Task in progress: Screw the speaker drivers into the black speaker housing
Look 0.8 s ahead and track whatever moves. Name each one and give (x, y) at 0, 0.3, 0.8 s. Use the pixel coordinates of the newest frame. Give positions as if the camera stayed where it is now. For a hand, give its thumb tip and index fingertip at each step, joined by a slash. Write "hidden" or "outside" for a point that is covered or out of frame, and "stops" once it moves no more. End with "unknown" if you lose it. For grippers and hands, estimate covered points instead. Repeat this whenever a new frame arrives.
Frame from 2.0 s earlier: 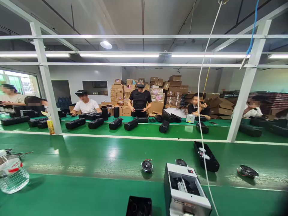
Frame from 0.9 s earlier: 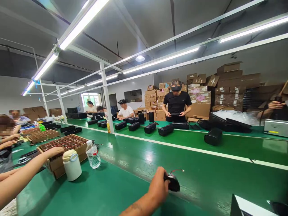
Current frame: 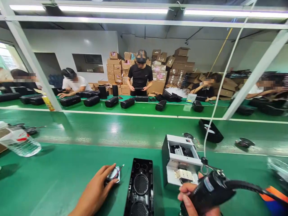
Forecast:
silver-backed speaker driver: (113, 175) (116, 169) (142, 174)
black electric screwdriver: hidden (216, 194) (248, 175)
left hand: (114, 177)/(117, 165) (120, 169)/(117, 161) (142, 181)/(144, 166)

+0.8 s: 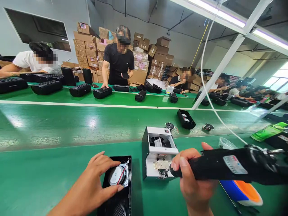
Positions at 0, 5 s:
black speaker housing: (118, 191) (126, 214)
silver-backed speaker driver: (119, 176) (124, 195)
black electric screwdriver: (220, 165) (166, 195)
left hand: (118, 183)/(121, 165) (121, 197)/(128, 188)
right hand: (181, 157)/(200, 144) (133, 197)/(143, 176)

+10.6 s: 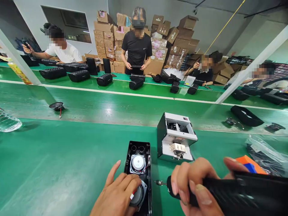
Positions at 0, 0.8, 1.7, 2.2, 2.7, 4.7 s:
silver-backed speaker driver: (137, 193) (137, 192) (141, 184) stops
black electric screwdriver: (231, 187) (203, 164) (208, 171) (195, 162) (189, 161) (257, 160)
left hand: (125, 199)/(143, 186) (143, 208)/(143, 176) (126, 206)/(139, 179) (121, 206)/(138, 183) (121, 208)/(139, 182) unknown

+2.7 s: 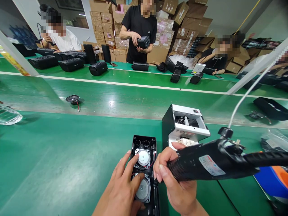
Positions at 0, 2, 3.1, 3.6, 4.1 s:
black speaker housing: (144, 175) hidden (150, 171) stops
black electric screwdriver: (205, 162) outside (239, 208) (232, 201) (223, 186)
right hand: (162, 164)/(171, 146) (220, 143)/(266, 134) (185, 185)/(203, 168) (180, 185)/(194, 166) (172, 182)/(183, 161)

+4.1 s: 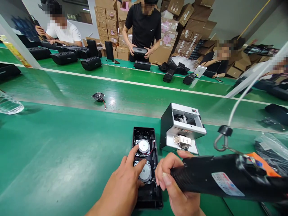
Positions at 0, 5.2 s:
black speaker housing: (146, 166) (138, 179)
silver-backed speaker driver: (144, 147) (129, 179)
silver-backed speaker driver: (144, 172) (150, 183)
black electric screwdriver: (214, 176) outside
left hand: (132, 179)/(145, 161) (133, 157)/(141, 159)
right hand: (168, 173)/(179, 154) (217, 212)/(265, 194)

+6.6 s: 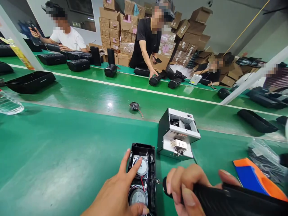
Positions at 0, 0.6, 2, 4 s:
black electric screwdriver: (219, 163) (210, 184) hidden (233, 199)
left hand: (135, 211)/(139, 160) (135, 211)/(139, 158) (135, 189)/(143, 165) (141, 194)/(151, 177)

